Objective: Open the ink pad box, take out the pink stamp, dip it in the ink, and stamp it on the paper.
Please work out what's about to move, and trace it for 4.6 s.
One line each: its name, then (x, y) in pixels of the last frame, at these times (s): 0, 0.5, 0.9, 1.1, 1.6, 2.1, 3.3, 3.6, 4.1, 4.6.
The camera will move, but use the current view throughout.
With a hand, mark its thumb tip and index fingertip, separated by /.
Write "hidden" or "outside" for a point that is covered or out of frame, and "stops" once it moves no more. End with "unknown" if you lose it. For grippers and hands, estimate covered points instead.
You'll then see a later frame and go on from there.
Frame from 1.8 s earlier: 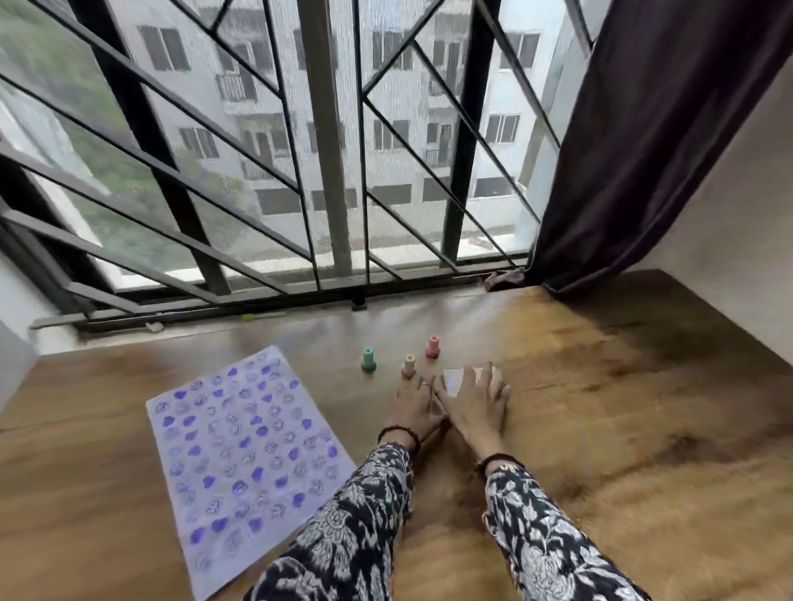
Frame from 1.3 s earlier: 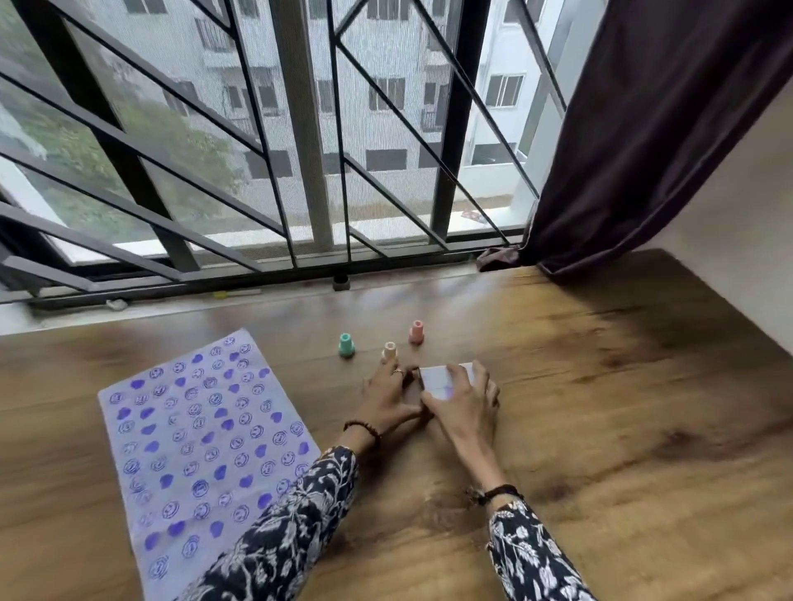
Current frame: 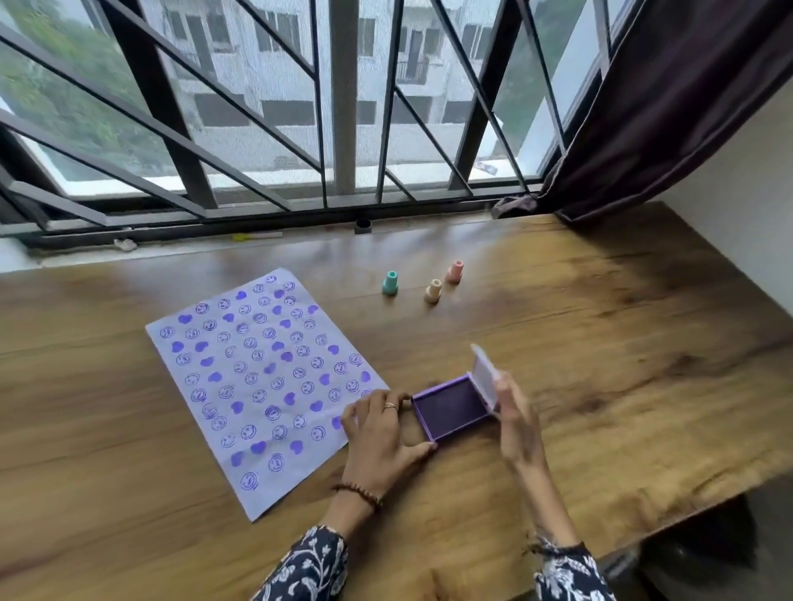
white ink pad lid: (484, 377) (499, 371) (488, 371) (496, 369) stops
pink stamp: (455, 271) (455, 271) (455, 271) (455, 271) (457, 267) (487, 261) (487, 406) (474, 408) (462, 409) (461, 401)
left hand: (439, 439)/(414, 391) (439, 440)/(414, 393) (442, 426)/(412, 384) (448, 345)/(432, 323) (457, 278)/(445, 258) (480, 279)/(477, 256) (453, 433)/(422, 376) (447, 439)/(422, 384) stops
right hand: (493, 373)/(476, 377) (500, 372)/(521, 367) (486, 350)/(504, 342) (474, 307)/(475, 303) (451, 271)/(453, 268) (492, 262)/(480, 256) (481, 402)/(484, 399) (469, 408)/(467, 404) (460, 402)/(457, 404) (467, 406)/(462, 399)

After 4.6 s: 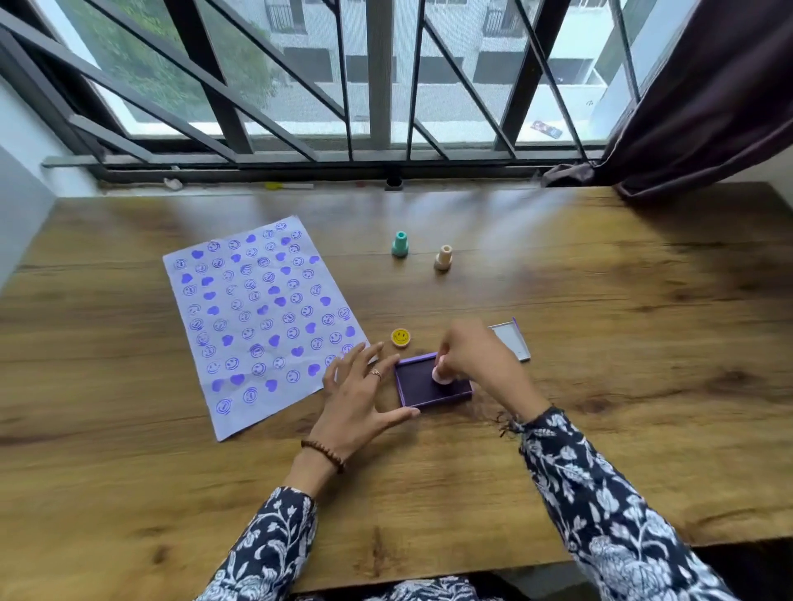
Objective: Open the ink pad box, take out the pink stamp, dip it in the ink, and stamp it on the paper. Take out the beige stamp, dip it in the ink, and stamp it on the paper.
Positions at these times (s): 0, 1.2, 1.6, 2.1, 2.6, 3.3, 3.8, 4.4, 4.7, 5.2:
pink stamp: (442, 372) (234, 422) (232, 419) (236, 418) (392, 360) (455, 329) (441, 312) (458, 289) (476, 243) (473, 235)
pink stamp cap with yellow smiley: (400, 337) (400, 337) (400, 337) (400, 337) (400, 337) (413, 323) (426, 312) hidden hidden hidden
left hand: (416, 408)/(400, 350) (227, 409)/(234, 368) (225, 410)/(234, 366) (227, 410)/(234, 366) (262, 372)/(266, 348) (413, 331)/(418, 317) (428, 313)/(432, 304) (441, 306)/(439, 288) (430, 291)/(418, 262) (439, 286)/(425, 257)
right hand: (447, 378)/(446, 370) (230, 420)/(231, 417) (238, 418)/(234, 420) (231, 412)/(231, 412) (399, 362)/(387, 355) (455, 330)/(449, 320) (444, 317)/(448, 297) (455, 284)/(462, 277) (473, 238)/(484, 214) (472, 230)/(482, 212)

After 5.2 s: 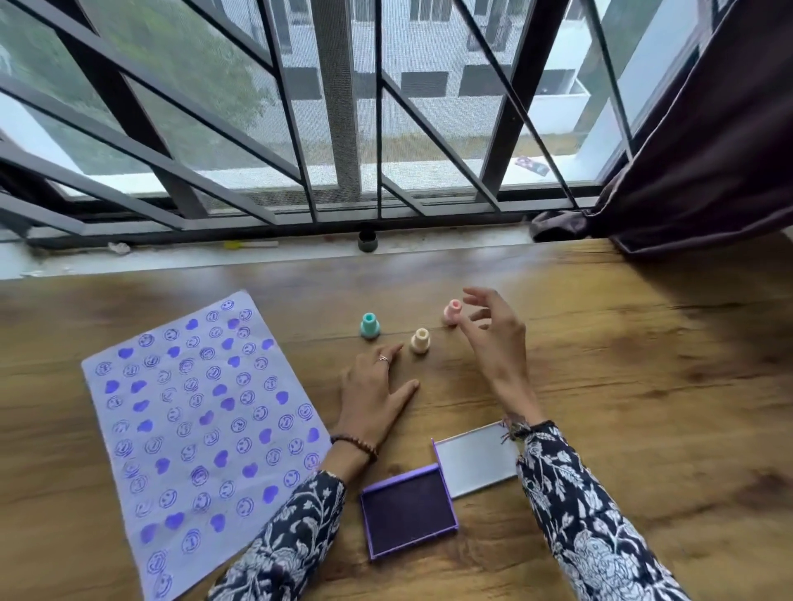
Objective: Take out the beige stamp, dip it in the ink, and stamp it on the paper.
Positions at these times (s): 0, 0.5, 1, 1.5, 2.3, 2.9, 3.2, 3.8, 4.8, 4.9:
beige stamp: (420, 341) (424, 344) (423, 401) (449, 483) (415, 527) (411, 517) (380, 530) (225, 593) (198, 564) (194, 558)
beige stamp cap: hidden hidden (408, 405) (387, 479) (364, 488) (367, 496) (301, 503) (152, 534) stops
left hand: (416, 377)/(399, 340) (421, 351)/(414, 337) (414, 419)/(410, 400) (393, 492)/(388, 475) (367, 495)/(363, 482) (370, 501)/(366, 487) (305, 513)/(303, 498) (154, 548)/(156, 522) stops
right hand: (452, 312)/(462, 290) (420, 347)/(420, 329) (424, 397)/(421, 392) (451, 477)/(432, 479) (414, 532)/(403, 522) (416, 508)/(409, 506) (374, 551)/(369, 532) outside/(213, 587) (185, 569)/(190, 570) (184, 557)/(175, 569)

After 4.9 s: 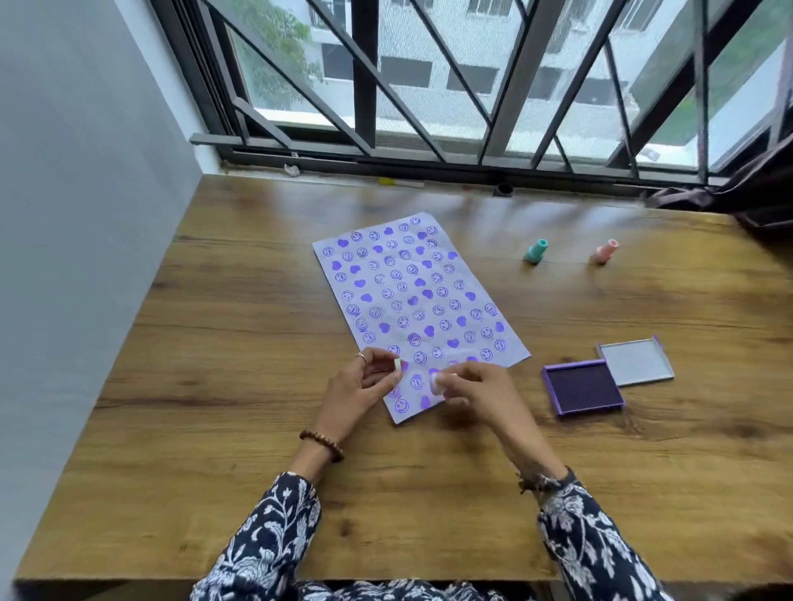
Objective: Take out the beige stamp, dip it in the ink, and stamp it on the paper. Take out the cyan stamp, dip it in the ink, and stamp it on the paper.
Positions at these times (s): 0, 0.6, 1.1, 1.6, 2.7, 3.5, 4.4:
beige stamp: (440, 383) (515, 365) (586, 334) (595, 283) (580, 256) stops
cyan stamp: (535, 252) (535, 252) (535, 252) (535, 252) (569, 293) (652, 359) (603, 387)
beige stamp cap: (398, 364) (498, 363) (576, 333) hidden hidden hidden hidden
cyan stamp cap: hidden hidden hidden hidden hidden (612, 353) (553, 371)
left hand: (402, 376)/(398, 360) (506, 367)/(500, 351) (575, 341)/(582, 329) (586, 289)/(578, 277) (580, 299)/(565, 288) (613, 371)/(619, 347) (558, 380)/(551, 362)
right hand: (437, 378)/(434, 384) (536, 368)/(527, 348) (602, 334)/(618, 321) (603, 276)/(602, 263) (576, 288)/(583, 264) (672, 359)/(654, 354) (599, 397)/(603, 386)

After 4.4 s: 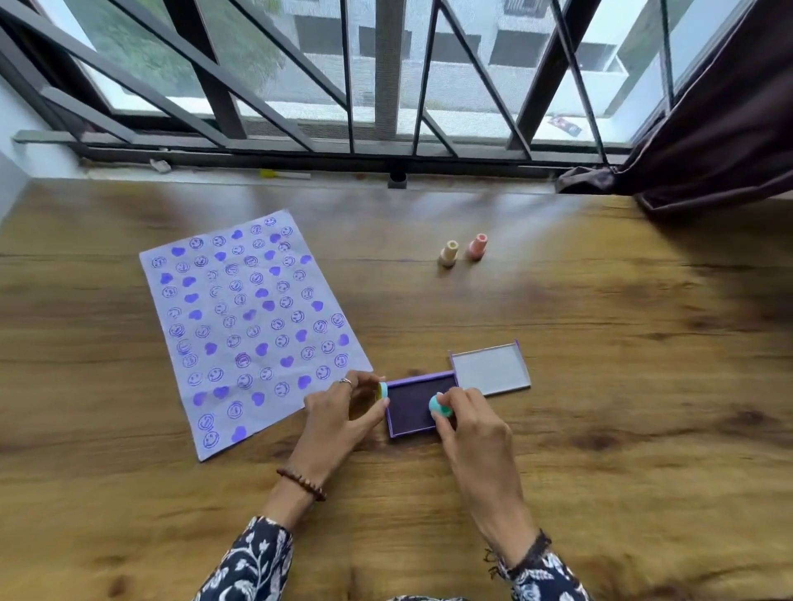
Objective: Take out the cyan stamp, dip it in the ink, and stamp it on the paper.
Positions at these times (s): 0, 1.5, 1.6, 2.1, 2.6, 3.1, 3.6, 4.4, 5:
cyan stamp: (440, 405) (258, 423) (259, 420) (272, 399) (257, 403) (354, 396) (413, 407) (438, 408) (439, 395)
cyan stamp cap: (384, 390) (211, 400) (211, 398) (204, 397) (226, 405) (312, 404) (382, 450) (393, 413) (346, 391)
left hand: (387, 400)/(383, 380) (217, 402)/(211, 396) (217, 402)/(212, 395) (212, 402)/(202, 398) (222, 419)/(238, 397) (314, 421)/(315, 401) (387, 463)/(386, 447) (398, 427)/(393, 401) (350, 405)/(345, 389)
right hand: (430, 418)/(431, 407) (245, 416)/(250, 406) (251, 412)/(253, 402) (255, 412)/(264, 399) (243, 416)/(243, 388) (348, 409)/(346, 388) (409, 422)/(410, 399) (439, 418)/(433, 411) (435, 399)/(436, 388)

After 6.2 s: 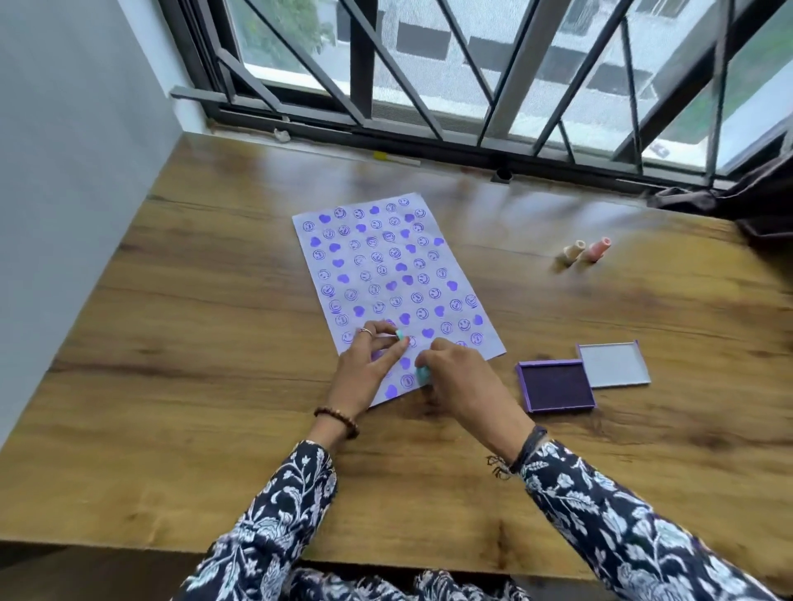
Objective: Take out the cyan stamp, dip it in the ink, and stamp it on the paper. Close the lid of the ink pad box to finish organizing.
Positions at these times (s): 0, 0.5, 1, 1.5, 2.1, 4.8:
white ink pad lid: (613, 364) (613, 364) (613, 364) (613, 364) (613, 364) (597, 397)
cyan stamp: (423, 373) (501, 376) (573, 364) (607, 311) (562, 239) (563, 248)
cyan stamp cap: (401, 335) (425, 337) (501, 348) hidden hidden hidden
left hand: (407, 340)/(395, 331) (429, 350)/(427, 333) (497, 358)/(511, 344) (542, 338)/(544, 320) (534, 260)/(518, 245) (541, 425)/(530, 342)
right hand: (434, 364)/(419, 362) (487, 370)/(482, 347) (531, 362)/(533, 334) (577, 309)/(572, 285) (554, 264)/(555, 246) (579, 401)/(584, 384)

